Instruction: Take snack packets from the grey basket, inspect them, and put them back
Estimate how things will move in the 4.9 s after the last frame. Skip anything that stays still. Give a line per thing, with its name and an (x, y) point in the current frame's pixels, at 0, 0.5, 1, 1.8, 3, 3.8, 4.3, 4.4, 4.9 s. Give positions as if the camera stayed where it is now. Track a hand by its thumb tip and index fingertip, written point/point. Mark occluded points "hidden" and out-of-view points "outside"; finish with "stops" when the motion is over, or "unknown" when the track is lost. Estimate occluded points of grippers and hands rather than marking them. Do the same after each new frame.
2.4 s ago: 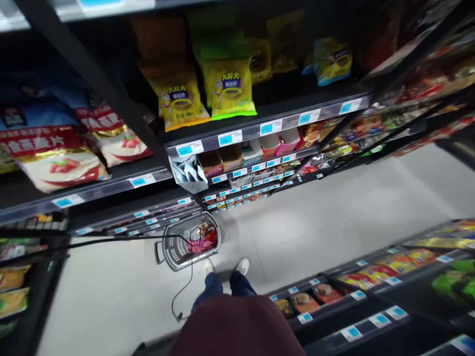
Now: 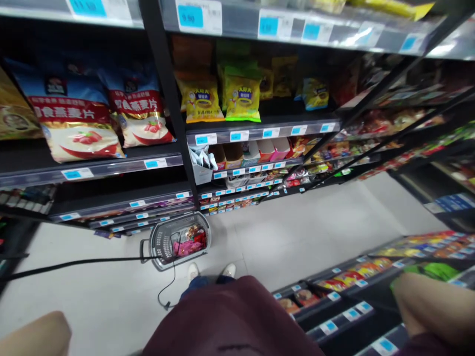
pink snack packet: hidden hidden hidden hidden (183, 265) (213, 252) (245, 251) (254, 248) (297, 229)

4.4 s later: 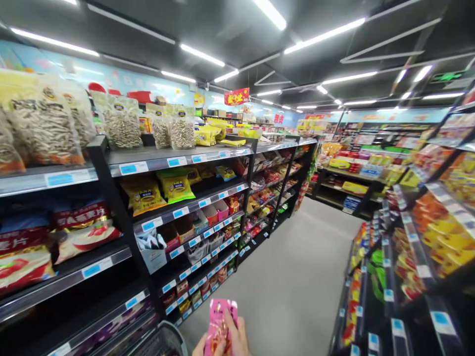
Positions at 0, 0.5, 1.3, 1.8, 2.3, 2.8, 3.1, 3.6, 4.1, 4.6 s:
pink snack packet: (221, 326) (246, 277) (249, 232) (243, 226) (244, 228) (243, 235) (242, 235) (237, 246) (240, 245) (241, 242)
right hand: (227, 312)/(226, 322) (251, 271)/(245, 275) (251, 229)/(251, 237) (247, 228)/(243, 222) (248, 230)/(247, 232) (248, 236)/(247, 237) (247, 236)/(246, 238) (241, 240)/(239, 241) (243, 240)/(242, 242) (246, 239)/(246, 242)

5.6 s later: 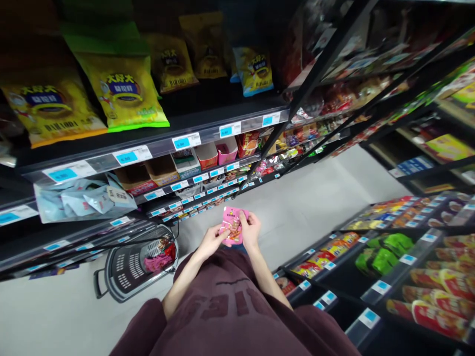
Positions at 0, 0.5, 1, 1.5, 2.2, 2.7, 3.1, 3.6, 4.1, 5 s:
pink snack packet: (233, 225) (228, 221) (222, 217) (225, 215) (221, 216) (227, 218) (226, 215) (221, 217) (227, 163) hidden
left hand: (232, 231)/(236, 229) (229, 228)/(229, 225) (222, 226)/(222, 217) (226, 231)/(217, 211) (219, 223)/(223, 218) (221, 234)/(226, 219) (221, 225)/(226, 220) (223, 230)/(226, 218) (217, 232)/(224, 227) (226, 231)/(231, 224)
right hand: (241, 213)/(240, 217) (233, 215)/(236, 210) (228, 215)/(239, 205) (230, 215)/(235, 214) (231, 215)/(229, 214) (229, 219)/(231, 212) (232, 221)/(240, 208) (230, 226)/(224, 216) (245, 176)/(236, 166) (220, 147)/(221, 145)

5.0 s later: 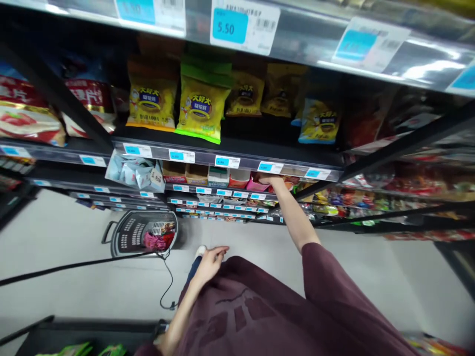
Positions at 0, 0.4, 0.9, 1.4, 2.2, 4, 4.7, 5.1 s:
pink snack packet: hidden hidden hidden hidden hidden (161, 291) (287, 243) (272, 232)
left hand: (223, 252)/(230, 249) (237, 269)/(244, 263) (194, 275)/(201, 266) (126, 290)/(135, 280) (149, 265)/(156, 260) (162, 294)/(168, 285) (291, 253)/(284, 241) (274, 238)/(266, 227)
right hand: (254, 172)/(257, 170) (257, 198)/(251, 192) (206, 242)/(206, 244) (157, 253)/(158, 253) (169, 253)/(168, 255) (154, 287)/(157, 269) (296, 247)/(284, 240) (280, 232)/(275, 231)

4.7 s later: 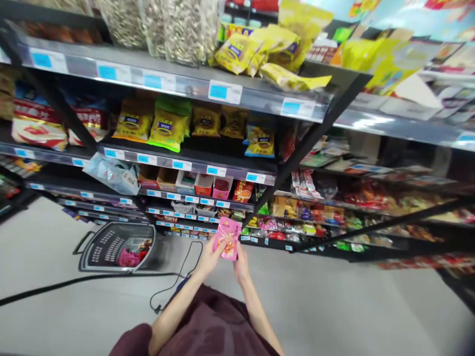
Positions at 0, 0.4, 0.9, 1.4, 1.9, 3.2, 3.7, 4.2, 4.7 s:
pink snack packet: (227, 238) (216, 228) (206, 219) (207, 205) (211, 204) (217, 206) (214, 204) (210, 202) (212, 213)
left hand: (224, 243)/(224, 236) (214, 232)/(213, 226) (204, 217)/(198, 209) (202, 206)/(196, 197) (208, 208)/(201, 198) (215, 220)/(213, 204) (211, 217)/(210, 201) (209, 209)/(209, 199) (202, 206)/(206, 211)
right hand: (236, 243)/(230, 239) (220, 227)/(219, 228) (210, 215)/(219, 208) (207, 209)/(216, 199) (214, 206)/(213, 214) (221, 208)/(219, 211) (218, 207)/(215, 210) (213, 203)/(208, 209) (214, 205)/(212, 206)

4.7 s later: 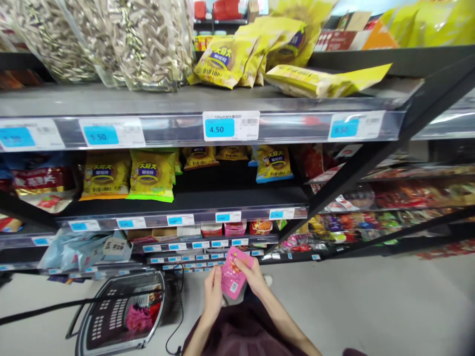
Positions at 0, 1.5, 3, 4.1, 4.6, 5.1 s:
pink snack packet: (235, 273) (232, 275) (237, 270) (230, 264) stops
left hand: (220, 267)/(225, 268) (220, 271)/(223, 267) (223, 283)/(235, 273) (223, 275)/(224, 266) stops
right hand: (235, 260)/(233, 260) (231, 260)/(230, 260) (238, 257)/(237, 255) (236, 256)/(242, 246) (235, 257)/(243, 244) (235, 258)/(241, 249)

